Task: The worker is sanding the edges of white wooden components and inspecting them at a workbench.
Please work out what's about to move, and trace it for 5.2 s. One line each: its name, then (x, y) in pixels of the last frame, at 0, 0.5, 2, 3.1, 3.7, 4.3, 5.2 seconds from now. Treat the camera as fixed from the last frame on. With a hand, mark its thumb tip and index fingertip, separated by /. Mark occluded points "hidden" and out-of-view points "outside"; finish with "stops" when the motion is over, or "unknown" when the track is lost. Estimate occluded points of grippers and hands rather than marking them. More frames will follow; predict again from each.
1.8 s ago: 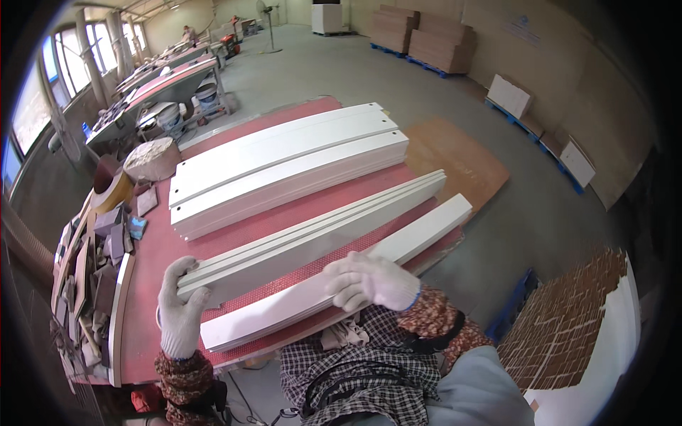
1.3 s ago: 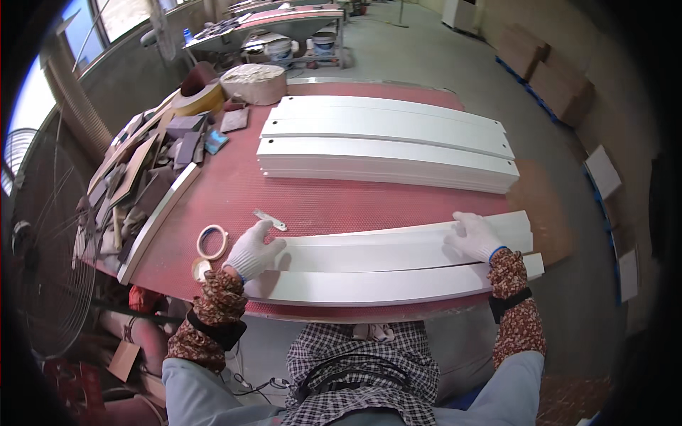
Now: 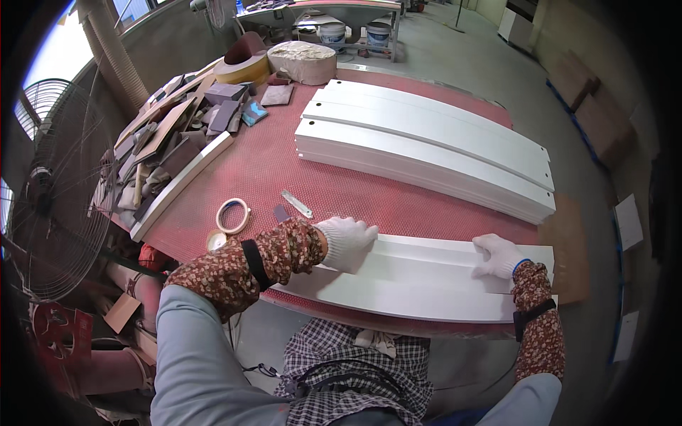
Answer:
bundle of white wooden slats: (418, 262) (417, 252) (410, 255) stops
left hand: (356, 266)/(361, 238) (348, 255)/(355, 238) (333, 239)/(341, 206) (168, 268)/(164, 257) (171, 229)/(168, 221) (165, 232)/(162, 226) (140, 245)/(147, 248)
right hand: (473, 276)/(476, 241) (466, 277)/(471, 248) (471, 276)/(473, 246) (383, 390)/(384, 380) (376, 378)/(379, 366) (376, 377)/(378, 365) (380, 386)/(382, 373)

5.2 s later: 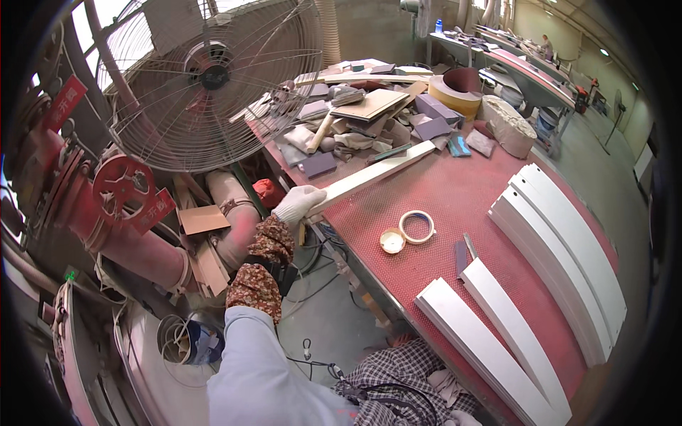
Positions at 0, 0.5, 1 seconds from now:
long narrow wooden strip: (369, 175) (484, 246) (532, 393)
left hand: (324, 195)/(324, 201) (366, 301)/(380, 283) (512, 378)/(514, 370)
right hand: (450, 422)/(454, 413) (547, 424)/(549, 389) unknown

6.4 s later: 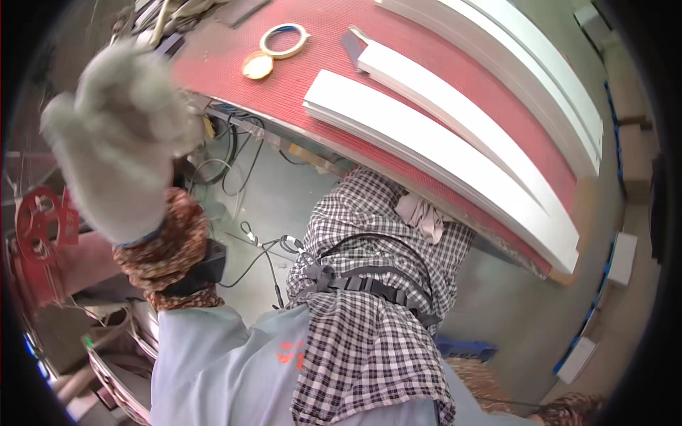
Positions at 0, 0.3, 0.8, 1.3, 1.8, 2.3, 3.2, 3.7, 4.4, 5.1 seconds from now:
long narrow wooden strip: hidden (609, 162) outside outside outside outside stops
small metal scraper blade: (359, 34) (359, 34) (359, 34) (381, 39) (378, 36) (378, 36) (539, 57) (528, 55) (525, 54) (519, 43)
left hand: (47, 119)/(155, 32) (411, 209)/outside (224, 82)/(203, 56) (196, 41)/(180, 37) (208, 41)/(192, 41) (238, 37)/(225, 11) (479, 138)/(464, 92) (472, 130)/(450, 101) stops

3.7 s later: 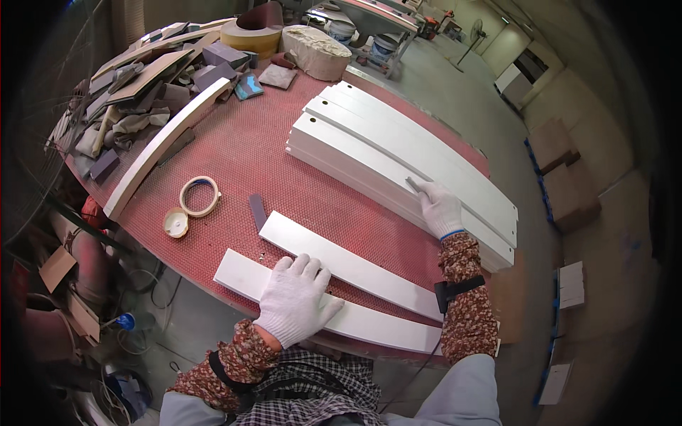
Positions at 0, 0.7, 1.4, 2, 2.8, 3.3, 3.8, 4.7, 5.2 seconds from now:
small metal scraper blade: (413, 185) (410, 185) (403, 177) (410, 173) (406, 171) (402, 173) (396, 176) (388, 165) (358, 163)
right hand: (421, 194)/(420, 187) (420, 194)/(414, 186) (412, 186)/(407, 178) (415, 184)/(412, 176) (410, 181)/(408, 175) (410, 181)/(408, 174) (405, 185)/(401, 179) (396, 173)/(394, 170) (368, 170)/(366, 167)

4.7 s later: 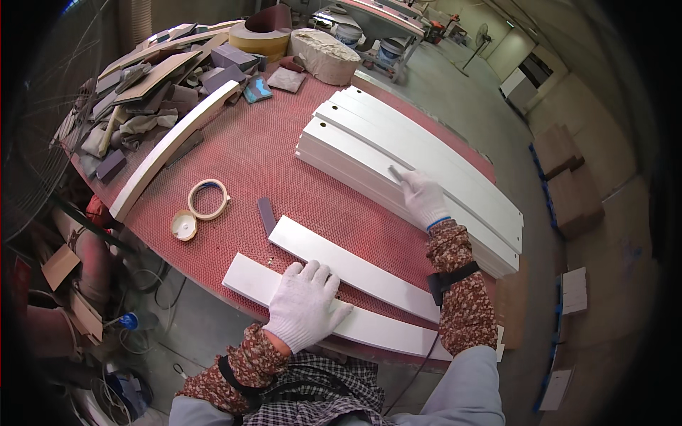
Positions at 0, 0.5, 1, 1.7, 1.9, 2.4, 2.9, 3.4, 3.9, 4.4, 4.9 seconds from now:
small metal scraper blade: (395, 174) (366, 171) (367, 157) (482, 346) (483, 351) (434, 327) (503, 334) (429, 328) (202, 277) (212, 289) (261, 304)
left hand: (347, 306)/(330, 282) (343, 306)/(325, 284) (337, 307)/(321, 285) (360, 309)/(354, 286) (374, 324)/(377, 294) (393, 338)/(406, 306) (382, 339)/(397, 306) (219, 284)/(209, 264) (231, 297)/(223, 275) (240, 301)/(228, 275) (238, 297)/(221, 273)
right hand: (404, 182)/(401, 179) (376, 179)/(374, 176) (372, 165)/(372, 159) (480, 352)/(478, 350) (482, 357)/(480, 355) (435, 340)/(434, 337) (502, 340)/(501, 339) (426, 339)/(433, 323) (215, 295)/(219, 288) (227, 302)/(220, 282) (273, 315)/(262, 297)

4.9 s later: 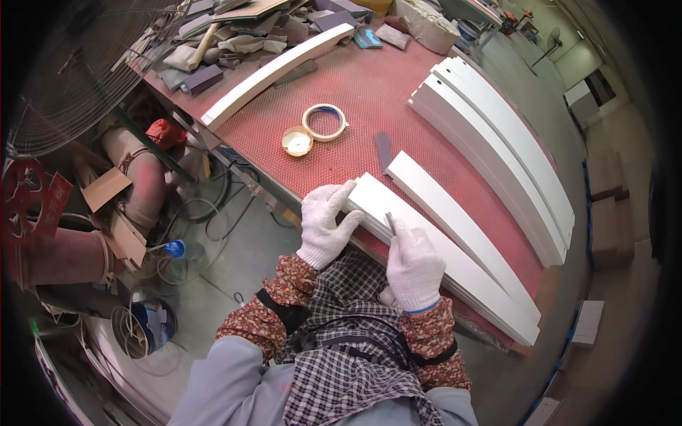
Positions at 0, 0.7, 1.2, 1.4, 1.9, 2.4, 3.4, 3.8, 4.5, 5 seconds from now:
white wooden slat: (456, 262) (456, 262) (456, 262) (456, 262) (456, 262) (456, 262) (456, 262) (456, 262) (471, 283) (466, 274)
small metal scraper blade: (391, 224) (377, 213) (366, 207) (368, 191) (368, 186) (366, 187) (526, 288) (543, 333) (545, 338) (552, 322)
left hand: (359, 214)/(352, 182) (359, 215)/(354, 182) (358, 217)/(353, 183) (357, 218)/(353, 182) (355, 217)/(350, 183) (357, 217)/(349, 183) (374, 199)/(365, 171) (410, 210)/(414, 167) (423, 221)/(425, 188) (412, 187)/(410, 152)
right hand: (400, 238)/(396, 215) (386, 231)/(381, 206) (386, 214)/(383, 191) (373, 201)/(373, 185) (375, 198)/(371, 177) (372, 199)/(370, 176) (520, 299)/(527, 286) (543, 339)/(538, 340) (543, 342)/(538, 341) (553, 326)/(547, 328)

